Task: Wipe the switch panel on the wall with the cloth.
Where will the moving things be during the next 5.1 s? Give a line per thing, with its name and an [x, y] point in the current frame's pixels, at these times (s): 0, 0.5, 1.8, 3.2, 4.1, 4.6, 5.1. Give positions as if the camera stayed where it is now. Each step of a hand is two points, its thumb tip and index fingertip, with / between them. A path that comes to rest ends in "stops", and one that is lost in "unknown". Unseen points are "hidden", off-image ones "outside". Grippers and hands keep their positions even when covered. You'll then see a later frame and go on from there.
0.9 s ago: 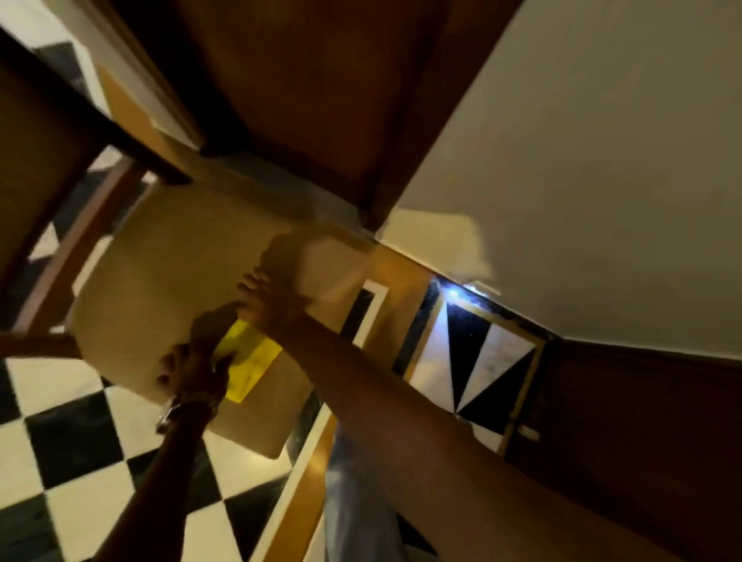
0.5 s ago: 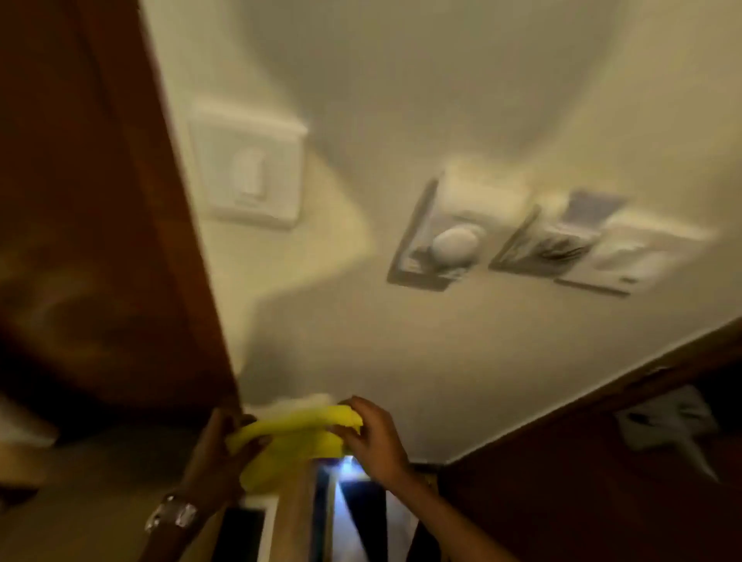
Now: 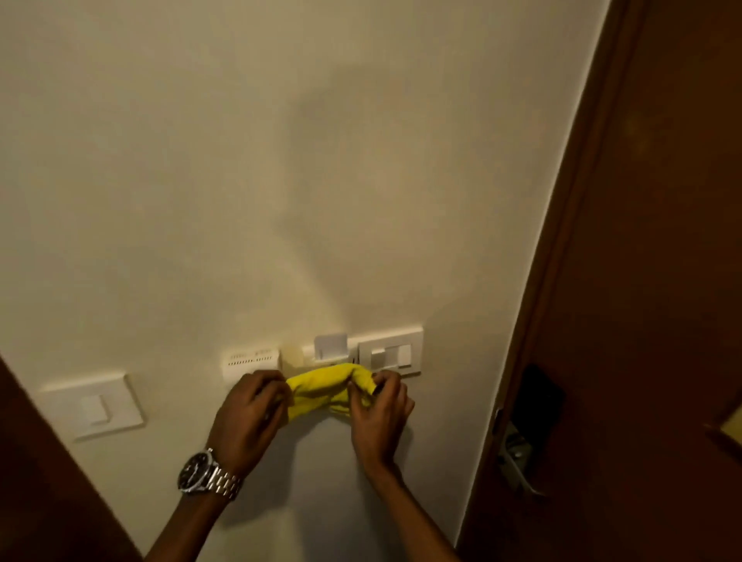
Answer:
yellow cloth: [325, 388] [312, 395] [345, 376] [339, 373] [344, 353] [341, 354] [339, 355]
left hand: [285, 398]/[284, 393] [295, 201]/[265, 148] [293, 190]/[264, 132] [292, 190]/[262, 135] [292, 187]/[258, 135] [298, 192]/[269, 140] [293, 188]/[260, 134]
right hand: [349, 388]/[368, 383] [321, 390]/[344, 379] [317, 393]/[325, 362] [311, 387]/[327, 358] [322, 356]/[349, 332] unknown

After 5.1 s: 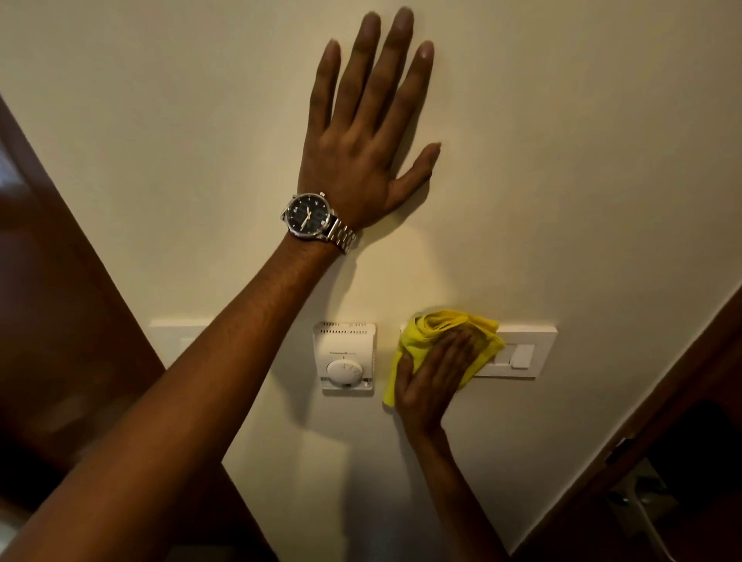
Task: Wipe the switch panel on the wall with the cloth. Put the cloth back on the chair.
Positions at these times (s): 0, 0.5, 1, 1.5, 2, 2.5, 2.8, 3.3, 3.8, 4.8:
yellow cloth: [441, 344] [422, 389] [418, 381] [418, 386] [420, 393] [425, 375] [423, 385] [422, 394] [419, 356] [356, 459]
left hand: [428, 126]/[398, 45] [430, 132]/[401, 45] [428, 129]/[401, 42] [427, 129]/[398, 45] [429, 129]/[396, 48] [427, 131]/[396, 51] [429, 131]/[397, 50] [433, 143]/[406, 62] [427, 131]/[401, 48] [368, 277]/[363, 255]
right hand: [415, 349]/[458, 333] [400, 396]/[411, 374] [402, 384]/[411, 356] [405, 395]/[418, 367] [410, 402]/[409, 374] [413, 387]/[425, 358] [415, 393]/[420, 364] [415, 400]/[414, 377] [412, 363]/[424, 334] [370, 441]/[384, 419]

